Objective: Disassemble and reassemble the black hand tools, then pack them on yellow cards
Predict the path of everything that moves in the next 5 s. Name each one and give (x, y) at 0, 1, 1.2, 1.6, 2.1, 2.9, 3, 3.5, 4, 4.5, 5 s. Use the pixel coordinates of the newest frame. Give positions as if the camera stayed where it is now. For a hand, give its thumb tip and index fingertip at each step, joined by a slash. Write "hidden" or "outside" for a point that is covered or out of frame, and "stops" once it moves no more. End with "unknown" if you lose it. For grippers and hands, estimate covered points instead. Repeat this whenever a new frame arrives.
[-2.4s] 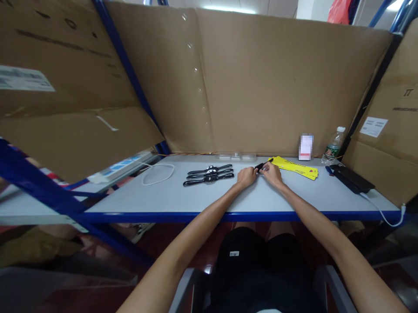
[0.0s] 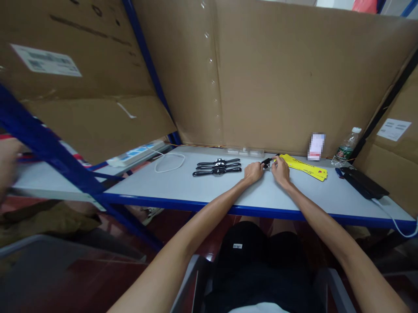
black smartwatch: (266, 163) (268, 159) (265, 158) (264, 158) (263, 157) (271, 169) (270, 167) (294, 156) (292, 166) (297, 170) (296, 170)
left hand: (263, 164)/(261, 169) (264, 163)/(262, 171) (263, 159)/(262, 170) (260, 156)/(261, 168) (259, 156)/(261, 167) (262, 155)/(262, 170) (258, 153)/(261, 167) (254, 151)/(259, 163) (255, 154)/(258, 164) stops
right hand: (275, 164)/(271, 158) (269, 166)/(270, 169) (271, 165)/(271, 168) (280, 169)/(278, 171) (276, 169)/(275, 172) (279, 168)/(277, 166) (281, 168)/(279, 165) (301, 164)/(299, 162) (299, 172)/(298, 169) (301, 173)/(301, 170) (303, 174)/(301, 172)

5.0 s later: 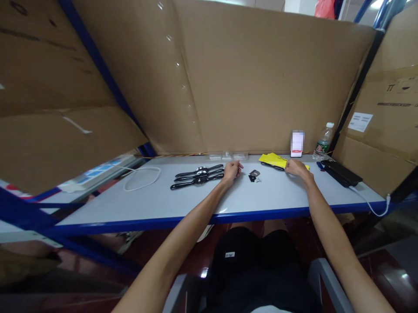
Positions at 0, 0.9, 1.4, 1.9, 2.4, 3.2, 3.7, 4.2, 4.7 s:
black smartwatch: (201, 179) (201, 179) (201, 179) (201, 179) (201, 179) (216, 186) (243, 172) (245, 168) (245, 155)
right hand: (288, 171)/(286, 169) (257, 163)/(265, 158) (299, 161)/(303, 163) (296, 156)/(298, 159) (273, 159)/(275, 164) (247, 180)/(249, 176) (255, 173)/(256, 174) (252, 161)/(252, 164) (245, 154)/(248, 162)

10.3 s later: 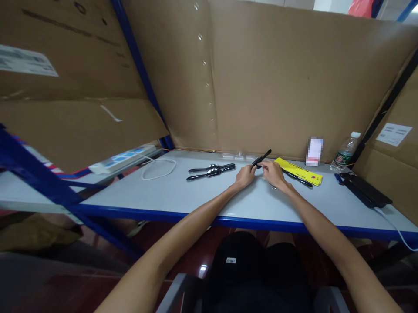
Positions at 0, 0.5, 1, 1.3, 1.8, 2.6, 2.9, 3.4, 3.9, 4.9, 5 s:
black smartwatch: (257, 162) (258, 163) (260, 165) (261, 166) (265, 174) (265, 173) (265, 173) (268, 166) (258, 162) (283, 169) (283, 171)
clear watch face cover: hidden hidden hidden hidden hidden (262, 177) (263, 177) (267, 169) (255, 166) (258, 178) (259, 179)
left hand: (256, 167)/(255, 171) (258, 168)/(255, 172) (259, 170)/(257, 173) (258, 171)/(256, 174) (260, 174)/(254, 183) (260, 173)/(255, 179) (260, 172)/(254, 180) (253, 162)/(250, 163) (258, 162)/(254, 172) (257, 174)/(253, 180) (257, 174)/(254, 180)
right hand: (265, 167)/(257, 165) (260, 166)/(262, 171) (262, 169)/(261, 168) (267, 173)/(265, 172) (277, 180)/(278, 181) (273, 175)/(271, 175) (270, 176)/(270, 177) (270, 169)/(278, 174) (260, 169)/(264, 174) (287, 174)/(288, 173) (286, 176)/(289, 175)

